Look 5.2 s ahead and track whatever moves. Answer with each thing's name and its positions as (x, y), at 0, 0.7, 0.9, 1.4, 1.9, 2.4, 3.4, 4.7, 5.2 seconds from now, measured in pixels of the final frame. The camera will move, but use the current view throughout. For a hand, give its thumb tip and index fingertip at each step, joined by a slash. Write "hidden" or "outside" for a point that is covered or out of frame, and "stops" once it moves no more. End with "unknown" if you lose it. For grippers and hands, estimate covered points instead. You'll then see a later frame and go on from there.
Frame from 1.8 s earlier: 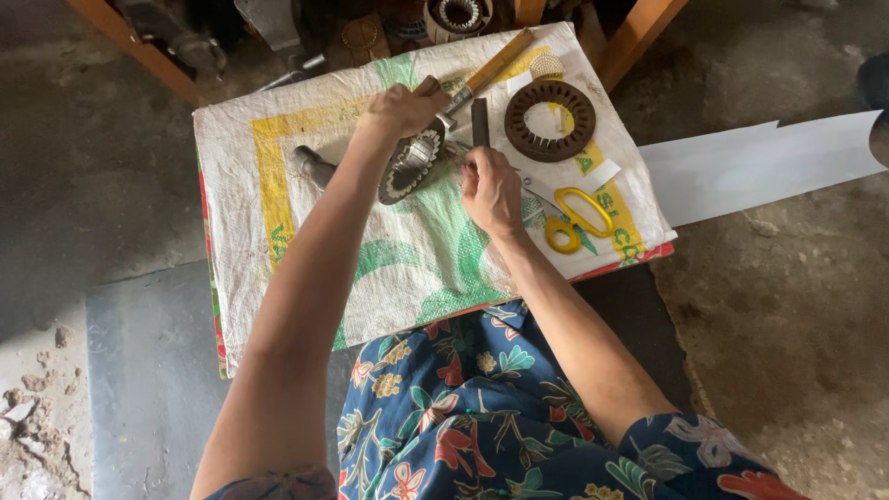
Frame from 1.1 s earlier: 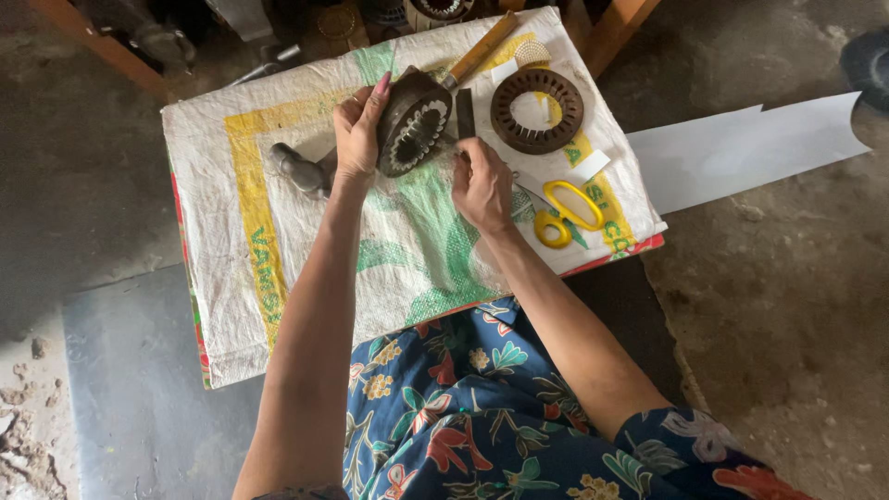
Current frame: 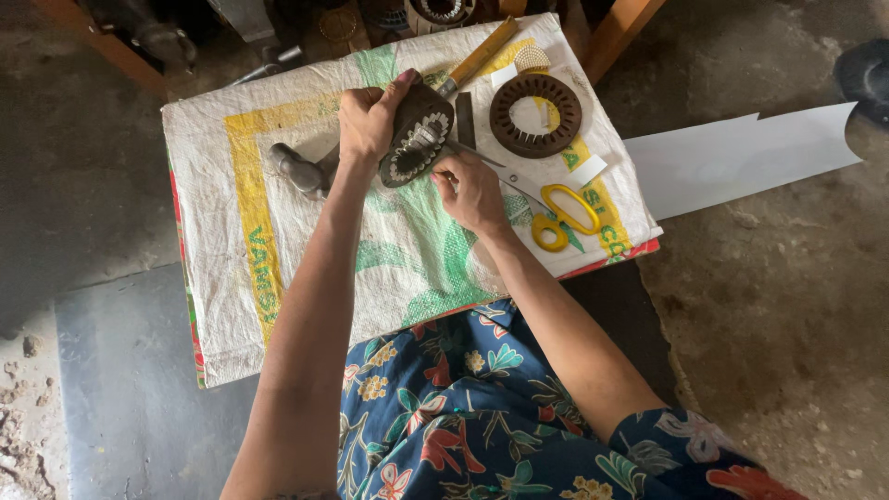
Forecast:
left hand: (405, 74)/(399, 118) (393, 79)/(391, 118) (394, 78)/(394, 115) (393, 79)/(395, 113) (393, 82)/(396, 112) (391, 83)/(392, 121) (392, 84)/(394, 116) (391, 84)/(396, 114) (366, 116)/(378, 117)

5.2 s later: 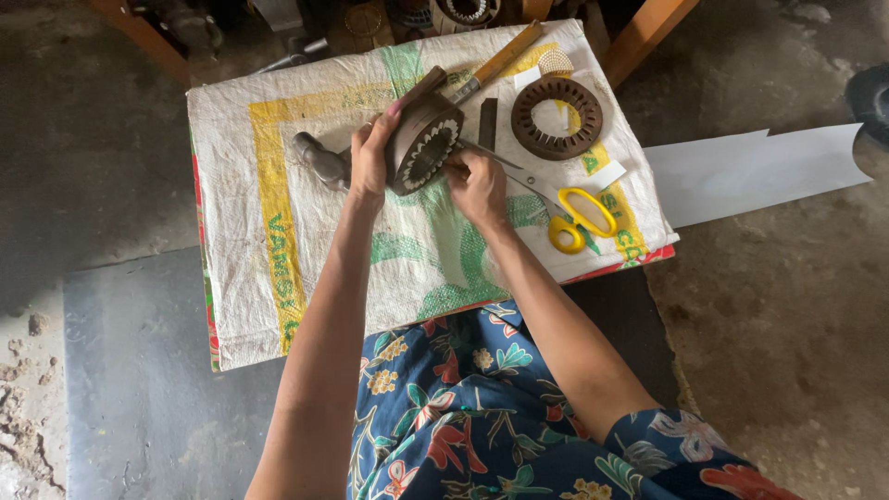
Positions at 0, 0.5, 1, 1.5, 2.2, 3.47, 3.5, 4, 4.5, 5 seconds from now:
left hand: (389, 112)/(398, 114) (372, 149)/(375, 131) (420, 171)/(399, 148) (418, 183)/(408, 154) (416, 185)/(405, 161) (415, 181)/(396, 159) stops
right hand: (450, 161)/(452, 160) (449, 162)/(449, 163) (445, 159)/(449, 164) (452, 164)/(447, 162) (449, 168)/(448, 163) (451, 167)/(449, 163) (453, 165)/(449, 161) (453, 163)/(452, 162) (464, 169)/(458, 158) (467, 165)/(461, 154)

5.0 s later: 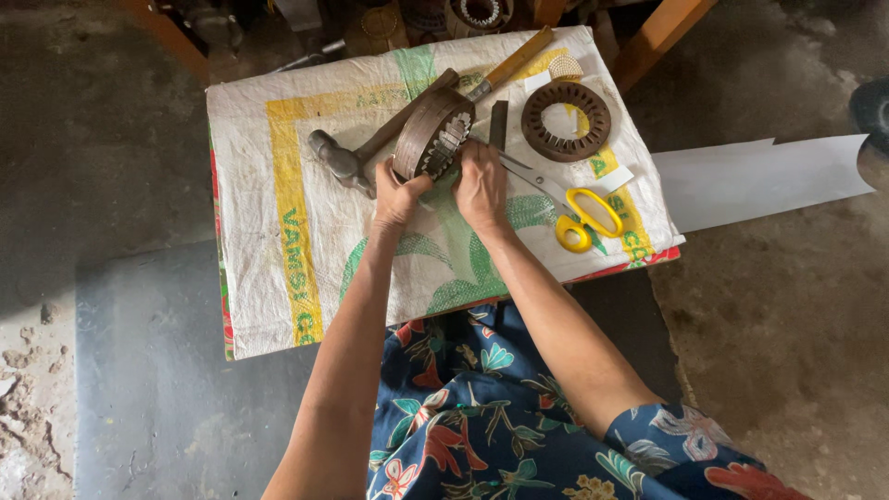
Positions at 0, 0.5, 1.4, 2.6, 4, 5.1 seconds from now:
left hand: (426, 178)/(402, 157) (426, 178)/(398, 158) (431, 181)/(428, 159) (434, 178)/(429, 163) (424, 182)/(417, 154) (424, 178)/(416, 147)
right hand: (474, 166)/(468, 154) (464, 176)/(464, 157) (462, 161)/(458, 156) (470, 160)/(466, 153) (462, 168)/(460, 163) (452, 177)/(448, 171)

